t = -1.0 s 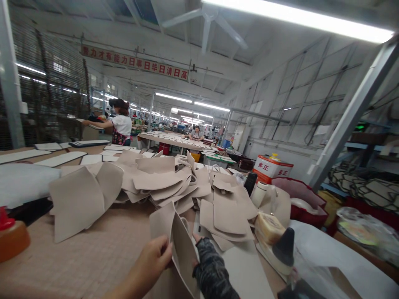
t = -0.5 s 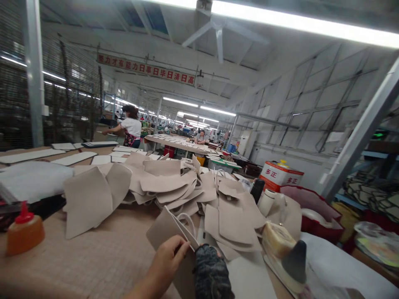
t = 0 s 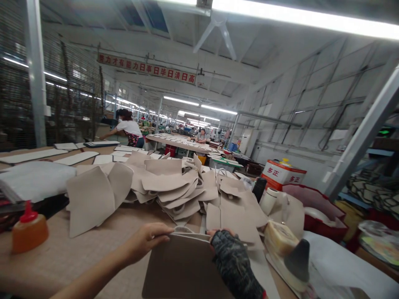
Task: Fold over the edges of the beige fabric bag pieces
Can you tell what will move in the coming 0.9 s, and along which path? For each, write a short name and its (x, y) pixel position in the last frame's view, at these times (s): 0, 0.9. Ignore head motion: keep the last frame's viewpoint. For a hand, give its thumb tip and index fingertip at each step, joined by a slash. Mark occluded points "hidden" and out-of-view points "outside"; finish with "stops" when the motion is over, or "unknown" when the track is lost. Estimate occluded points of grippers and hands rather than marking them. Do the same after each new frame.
left hand: (171, 237)/(177, 233) (179, 246)/(178, 256)
right hand: (212, 243)/(207, 236) (211, 243)/(211, 249)

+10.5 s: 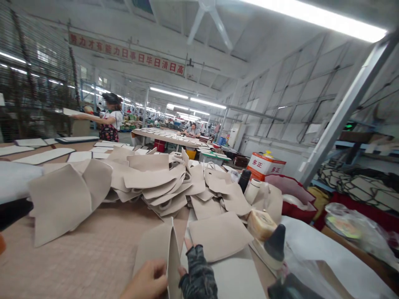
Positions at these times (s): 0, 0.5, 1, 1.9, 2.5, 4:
beige fabric bag piece: (159, 257) (164, 255) (177, 281) (183, 281) (182, 278) (188, 283)
left hand: (171, 278)/(165, 283) (177, 268)/(176, 277) (161, 265)/(164, 273) (177, 263)/(182, 270) (165, 256)/(155, 272) (189, 263)/(189, 273)

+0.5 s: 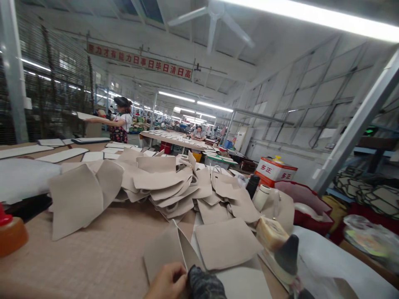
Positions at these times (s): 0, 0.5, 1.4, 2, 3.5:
beige fabric bag piece: (171, 257) (185, 285) (191, 286) (191, 283) (197, 288)
left hand: (185, 272)/(183, 281) (170, 267)/(173, 276) (185, 266)/(190, 274) (174, 258)/(164, 274) (198, 267)/(198, 278)

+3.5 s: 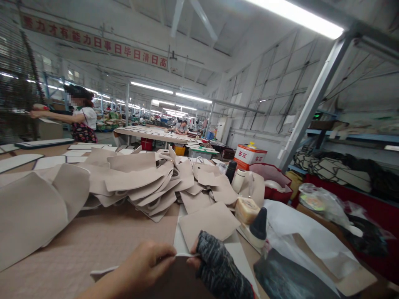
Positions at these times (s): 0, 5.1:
beige fabric bag piece: (208, 223) (159, 256)
left hand: (176, 259)/(176, 270) (163, 239)/(161, 244)
right hand: (191, 258)/(193, 257) (175, 257)/(177, 243)

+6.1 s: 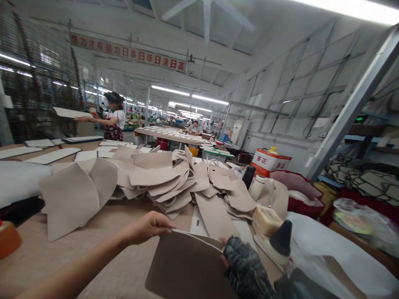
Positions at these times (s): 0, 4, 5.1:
beige fabric bag piece: (187, 267) (187, 271) (195, 270)
right hand: (224, 249)/(224, 242) (206, 246)/(202, 243) (227, 247)/(226, 251)

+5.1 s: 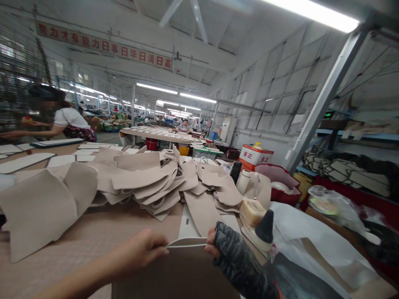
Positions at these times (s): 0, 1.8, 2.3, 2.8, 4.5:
beige fabric bag piece: (178, 272) (193, 285) hidden hidden hidden
beige fabric bag piece: (203, 212) (203, 212) (206, 213) (193, 228) (172, 239)
left hand: (167, 251)/(163, 263) (183, 270)/(183, 280) (202, 227)/(201, 233) (175, 231)/(177, 229) (165, 254)/(159, 261)

